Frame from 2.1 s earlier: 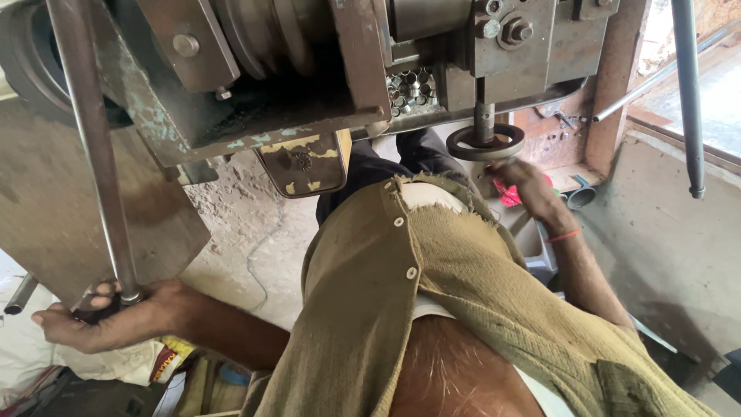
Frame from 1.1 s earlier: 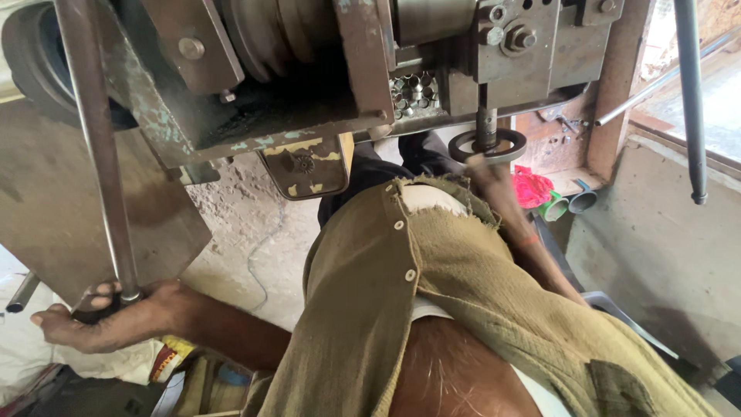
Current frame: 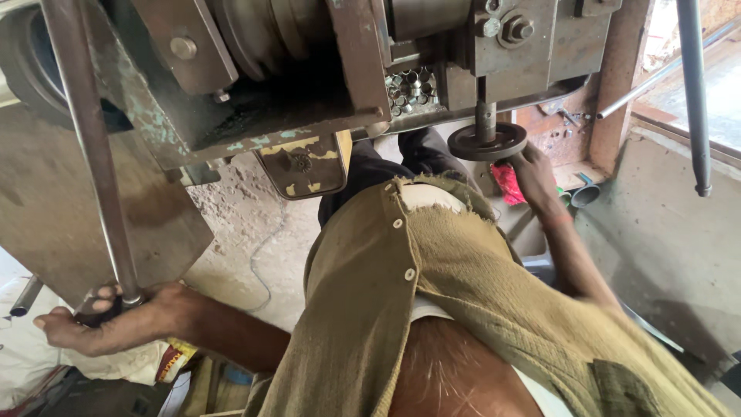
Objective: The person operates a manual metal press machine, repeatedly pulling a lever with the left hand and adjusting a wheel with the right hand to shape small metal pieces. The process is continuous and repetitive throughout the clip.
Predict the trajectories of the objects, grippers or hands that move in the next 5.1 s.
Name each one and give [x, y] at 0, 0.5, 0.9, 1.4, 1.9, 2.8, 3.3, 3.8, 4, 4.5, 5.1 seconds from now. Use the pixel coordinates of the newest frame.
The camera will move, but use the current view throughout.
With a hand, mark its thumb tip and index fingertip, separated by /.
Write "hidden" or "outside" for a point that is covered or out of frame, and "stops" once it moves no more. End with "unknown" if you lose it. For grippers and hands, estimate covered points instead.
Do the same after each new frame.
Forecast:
left hand: [50, 333]/[39, 308] [59, 328]/[60, 306] [49, 332]/[48, 309] [51, 332]/[47, 307] [53, 332]/[62, 311] [57, 326]/[51, 304] [52, 331]/[52, 310] [52, 331]/[61, 310] [57, 330]/[47, 303] [63, 328]/[57, 303] [53, 319]/[60, 301]
right hand: [508, 153]/[498, 151] [471, 151]/[460, 145] [485, 148]/[474, 143] [549, 130]/[509, 138] [469, 149]/[460, 159] [475, 158]/[465, 141] [485, 150]/[475, 161] [558, 123]/[510, 136] [511, 144]/[490, 159] [487, 174]/[470, 178] [488, 159]/[472, 165]

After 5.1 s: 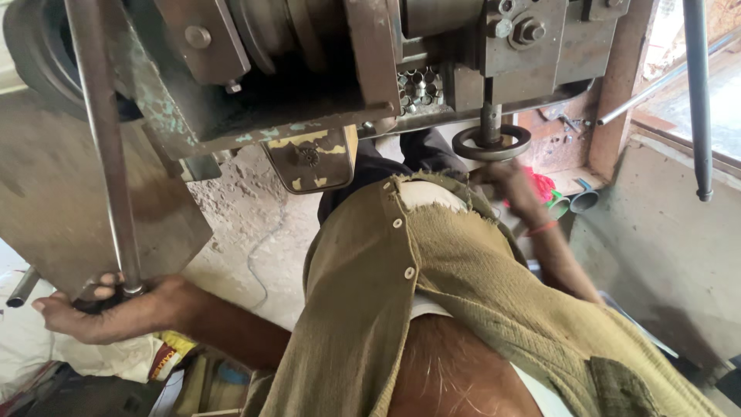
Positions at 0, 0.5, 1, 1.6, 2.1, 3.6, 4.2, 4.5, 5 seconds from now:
left hand: [49, 309]/[57, 292] [48, 320]/[56, 298] [51, 318]/[59, 298] [50, 312]/[56, 296] [46, 319]/[41, 296] [48, 316]/[64, 297] [71, 326]/[61, 297] [49, 317]/[61, 298] [51, 320]/[56, 296]
right hand: [489, 158]/[473, 164] [532, 137]/[501, 141] [560, 125]/[517, 156] [498, 163]/[487, 163] [462, 164]/[456, 151] [475, 146]/[467, 137] [471, 145]/[466, 143] [495, 151]/[484, 147] [553, 135]/[516, 137]

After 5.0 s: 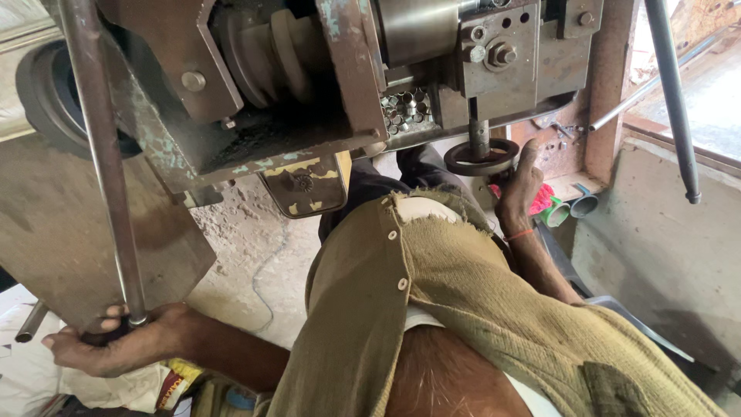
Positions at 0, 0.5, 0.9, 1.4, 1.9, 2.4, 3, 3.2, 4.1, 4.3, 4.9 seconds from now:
left hand: [57, 351]/[62, 327] [59, 349]/[61, 328] [61, 349]/[55, 330] [80, 349]/[67, 327] [57, 351]/[46, 331] [53, 348]/[57, 325] [54, 345]/[59, 328] [50, 343]/[72, 332] [46, 350]/[65, 330] [52, 351]/[66, 331] [56, 344]/[55, 323]
right hand: [538, 148]/[504, 151] [513, 152]/[485, 164] [506, 160]/[497, 157] [470, 163]/[446, 153] [451, 171]/[454, 158] [534, 139]/[495, 148] [458, 161]/[455, 161] [481, 174]/[469, 184] [449, 170]/[449, 168] [504, 155]/[480, 164] [500, 155]/[478, 166]

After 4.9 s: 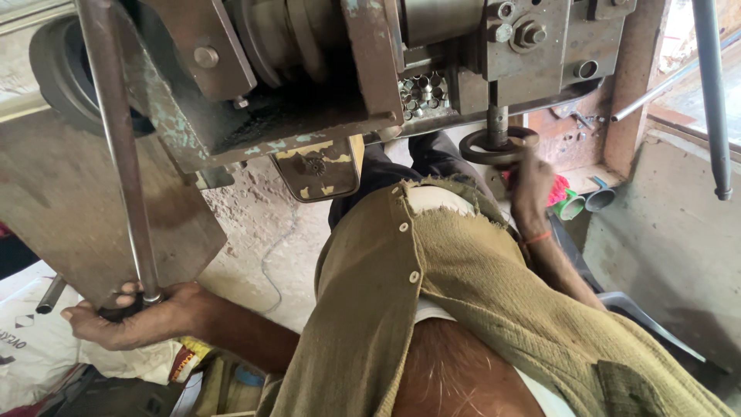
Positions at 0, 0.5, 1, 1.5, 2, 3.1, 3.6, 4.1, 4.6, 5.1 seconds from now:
left hand: [73, 321]/[72, 300] [67, 317]/[81, 305] [62, 321]/[83, 306] [64, 325]/[73, 303] [67, 327]/[77, 308] [141, 293]/[94, 320] [70, 330]/[81, 308] [70, 324]/[93, 307] [72, 328]/[92, 309] [99, 325]/[92, 317]
right hand: [520, 145]/[496, 156] [501, 170]/[493, 167] [468, 166]/[459, 153] [488, 151]/[475, 163] [560, 124]/[516, 139] [483, 157]/[468, 144] [469, 162]/[470, 153] [558, 126]/[516, 135] [464, 157]/[456, 159] [481, 161]/[467, 148]

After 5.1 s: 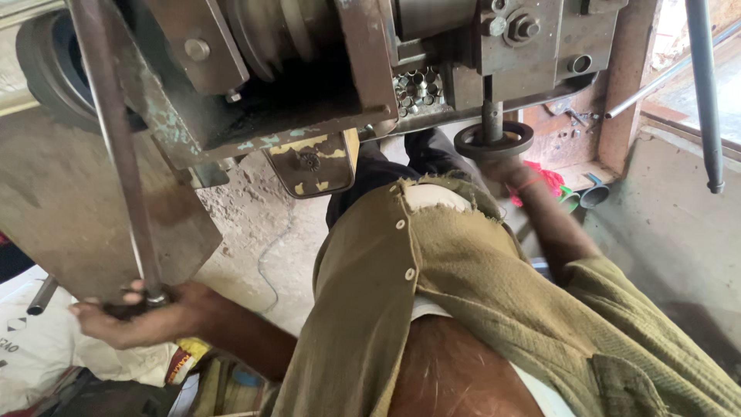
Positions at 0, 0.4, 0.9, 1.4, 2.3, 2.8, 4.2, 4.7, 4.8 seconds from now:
left hand: [91, 326]/[85, 318] [69, 327]/[75, 303] [60, 332]/[71, 308] [65, 329]/[72, 308] [138, 285]/[100, 309] [61, 328]/[80, 307] [75, 327]/[84, 304] [77, 333]/[73, 302] [82, 332]/[85, 301]
right hand: [476, 157]/[462, 145] [486, 158]/[479, 149] [528, 138]/[502, 139] [561, 121]/[514, 130] [480, 151]/[459, 143] [501, 148]/[491, 134] [505, 149]/[493, 150] [471, 153]/[470, 152] [465, 163]/[466, 159]

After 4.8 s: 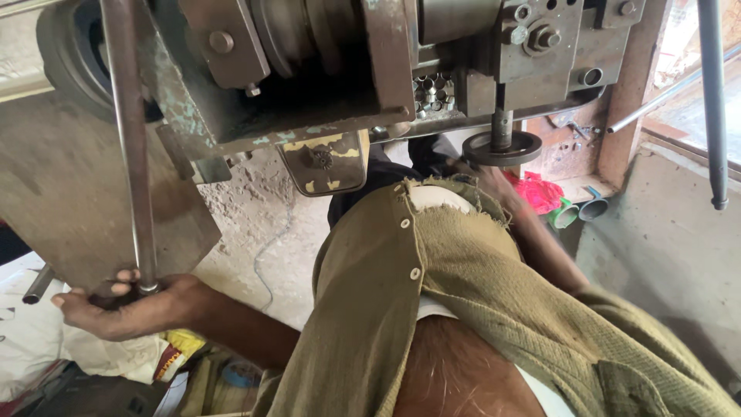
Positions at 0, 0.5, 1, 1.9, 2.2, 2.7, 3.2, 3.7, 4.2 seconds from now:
left hand: [83, 316]/[87, 284] [59, 311]/[79, 297] [61, 309]/[85, 292] [65, 306]/[85, 288] [69, 310]/[84, 290] [61, 313]/[81, 292] [66, 314]/[86, 294] [62, 310]/[83, 296] [135, 272]/[91, 300]
right hand: [472, 167]/[472, 163] [494, 155]/[485, 166] [561, 131]/[516, 138] [478, 174]/[472, 160] [485, 156]/[469, 148] [469, 163]/[474, 153] [564, 131]/[519, 145] [474, 150]/[475, 149] [485, 163]/[474, 145]

